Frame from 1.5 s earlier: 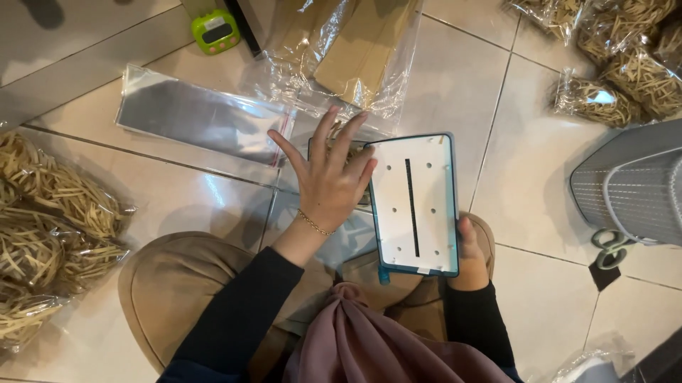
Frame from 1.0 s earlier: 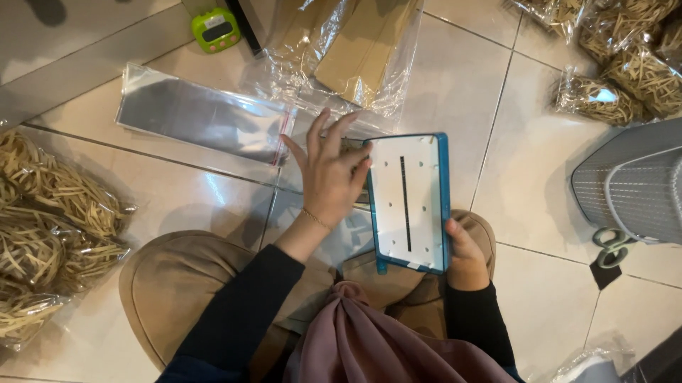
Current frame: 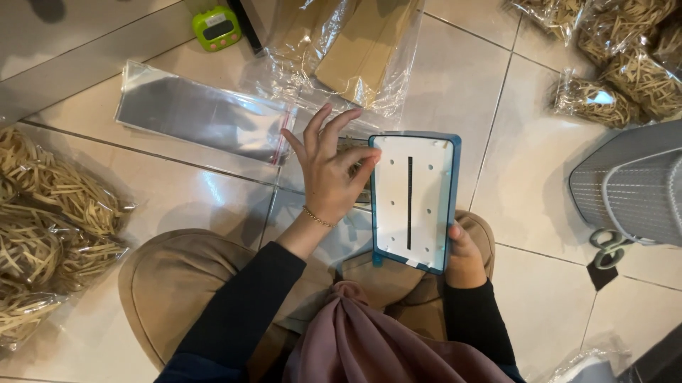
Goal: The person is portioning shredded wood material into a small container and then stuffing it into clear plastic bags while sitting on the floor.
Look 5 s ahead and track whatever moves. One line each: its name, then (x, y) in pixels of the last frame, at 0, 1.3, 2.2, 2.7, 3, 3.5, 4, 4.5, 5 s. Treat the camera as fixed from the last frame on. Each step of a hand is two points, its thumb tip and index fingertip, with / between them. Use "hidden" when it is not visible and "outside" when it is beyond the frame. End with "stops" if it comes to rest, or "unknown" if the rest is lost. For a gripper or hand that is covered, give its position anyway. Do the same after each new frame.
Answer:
blue hand shredder top with white underside: (415, 202) (405, 205) (431, 198) (426, 202) (403, 216) (395, 224) (394, 229) (387, 232) (543, 194)
left hand: (380, 152)/(375, 155) (370, 140)/(359, 151) (368, 159)/(368, 163) (389, 164)/(394, 164) (418, 179)/(426, 168) (409, 175)/(411, 172) (410, 167)/(406, 171) (396, 168)/(414, 152) (380, 173)/(374, 178)
right hand: (453, 223)/(416, 217) (435, 231)/(407, 214) (469, 223)/(431, 203) (463, 230)/(425, 210) (448, 237)/(404, 214) (439, 245)/(397, 226) (431, 257)/(388, 237) (431, 254)/(389, 230) (551, 252)/(534, 193)

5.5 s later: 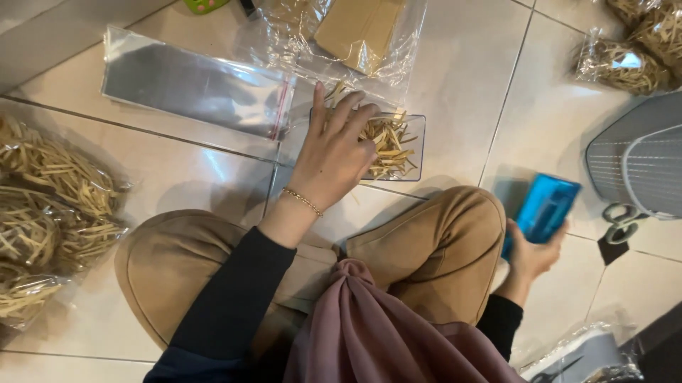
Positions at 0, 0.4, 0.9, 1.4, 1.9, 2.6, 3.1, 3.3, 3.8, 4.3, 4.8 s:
blue hand shredder top with white underside: (543, 211) (514, 198) (516, 211) stops
small white scrap: hidden hidden hidden hidden hidden hidden (364, 191) (295, 193) (295, 193) (295, 193) hidden
left hand: (372, 155)/(362, 161) (370, 151)/(365, 152) (391, 142)/(373, 133) (376, 111)/(354, 102) (371, 113)/(349, 100) (321, 106)/(323, 99) (293, 140)/(301, 120) (295, 147)/(301, 90) (348, 165)/(364, 121) (377, 158)/(369, 129) (361, 160)/(368, 147)
right hand: (514, 220)/(569, 219) (507, 217)/(543, 205) (396, 206)/(404, 208) (370, 187)/(372, 190) (369, 187)/(372, 182) (368, 207)/(366, 216) (340, 178)/(343, 169) (308, 200)/(319, 179) (371, 135)/(368, 135) (385, 136)/(387, 136) (367, 148)/(364, 138)

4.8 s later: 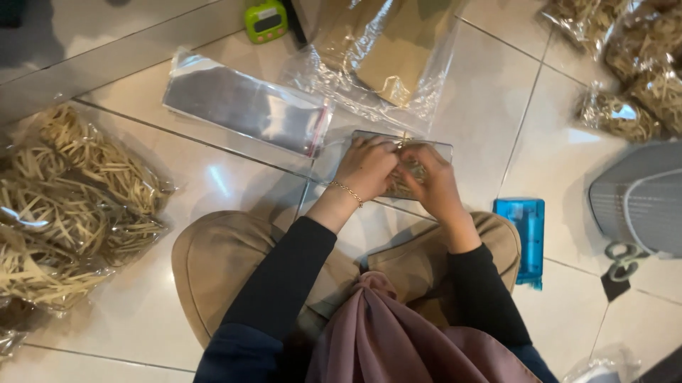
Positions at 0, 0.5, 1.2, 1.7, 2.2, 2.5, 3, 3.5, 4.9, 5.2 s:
clear plastic bag: hidden hidden hidden (256, 107) (312, 105) (379, 84) (386, 76) (426, 121) (447, 140) (440, 161)
left hand: (387, 180)/(394, 169) (371, 157)/(375, 158) (322, 143)/(321, 136) (305, 145)/(308, 147) (320, 98)/(321, 90) (356, 100)/(367, 88) (357, 105)/(352, 101) (399, 126)/(394, 131) (429, 162)/(440, 155) (426, 185)/(439, 152)
right hand: (398, 169)/(398, 159) (401, 166)/(401, 163) (403, 196)/(384, 195) (402, 170)/(412, 172) (399, 177)/(412, 157) (409, 169)/(421, 154) (410, 176)/(408, 167) (465, 172)/(480, 139) (489, 168)/(509, 174) (443, 182)/(465, 162)

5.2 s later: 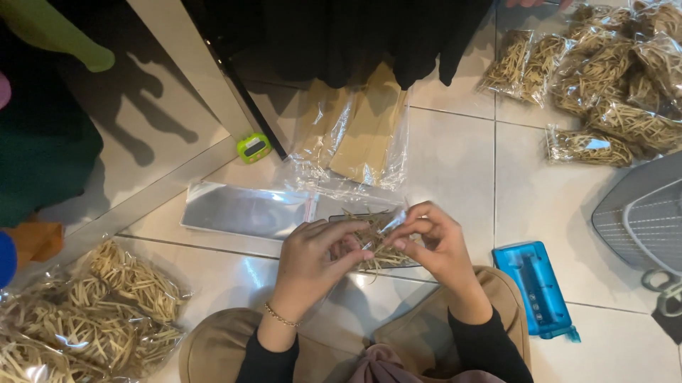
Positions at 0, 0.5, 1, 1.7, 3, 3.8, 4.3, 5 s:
clear plastic bag: (378, 232) (375, 244) (361, 240) (362, 211) (353, 200) (273, 177) (205, 188) (195, 188)
left hand: (367, 254)/(369, 227) (370, 257)/(372, 232) (313, 270)/(315, 245) (302, 217)/(301, 202) (235, 216)/(247, 176) (343, 217)/(310, 177) (256, 209)/(219, 169) (250, 209)/(221, 163)
right hand: (391, 248)/(405, 227) (387, 271)/(377, 260) (417, 239)/(398, 223) (460, 218)/(435, 202) (442, 218)/(419, 201) (398, 241)/(375, 213) (392, 243)/(369, 244) (384, 245)/(379, 251)

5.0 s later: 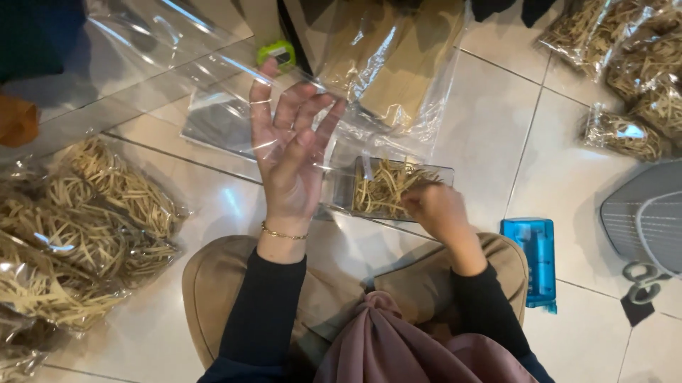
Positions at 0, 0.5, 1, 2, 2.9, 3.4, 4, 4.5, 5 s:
bunch of tan shredded strips: (390, 189) (390, 189) (390, 189) (402, 195) (395, 192) (402, 195) (395, 193) (399, 192) (413, 190)
clear plastic bag: (240, 90) (251, 87) (317, 144) hidden hidden hidden hidden hidden hidden
left hand: (310, 131)/(270, 65) (317, 124)/(275, 69) (290, 146)/(278, 144) (382, 205)/(398, 172) (379, 205)/(378, 202) (378, 186)/(384, 181) (395, 206)/(381, 177) (404, 193)/(393, 175) (394, 190)/(395, 176)
right hand: (407, 200)/(401, 204) (420, 184)/(412, 177) (445, 176)/(450, 147) (407, 211)/(404, 168) (400, 198)/(397, 181) (395, 216)/(392, 173) (399, 203)/(390, 170) (401, 205)/(394, 171) (400, 219)/(413, 160)

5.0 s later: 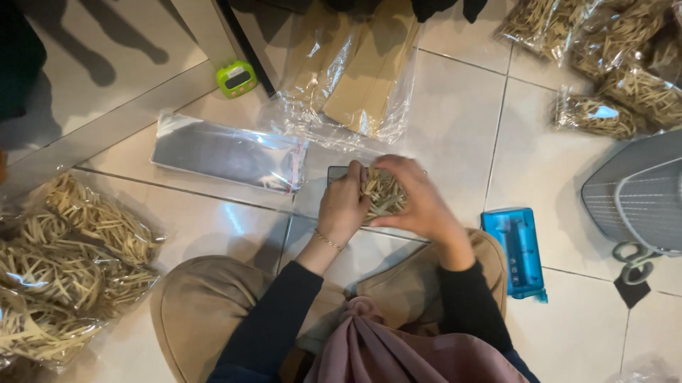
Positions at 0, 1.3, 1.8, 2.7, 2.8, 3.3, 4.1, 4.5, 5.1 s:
bunch of tan shredded strips: (382, 193) (382, 190) (378, 188) (371, 192) (371, 193) (372, 193) (372, 197) (371, 187) (370, 185)
left hand: (364, 194)/(362, 181) (380, 186)/(371, 160) (366, 171)/(371, 169) (370, 181)/(370, 170) (371, 183)/(371, 171) (366, 183)/(360, 168) (366, 174)/(361, 162) (385, 196)/(374, 165) (378, 185)/(372, 166)
right hand: (367, 224)/(372, 164) (383, 201)/(372, 177) (376, 201)/(372, 171) (345, 213)/(376, 159) (347, 213)/(377, 161) (349, 207)/(384, 168) (357, 199)/(362, 185) (364, 195)/(381, 167) (370, 192)/(371, 159)

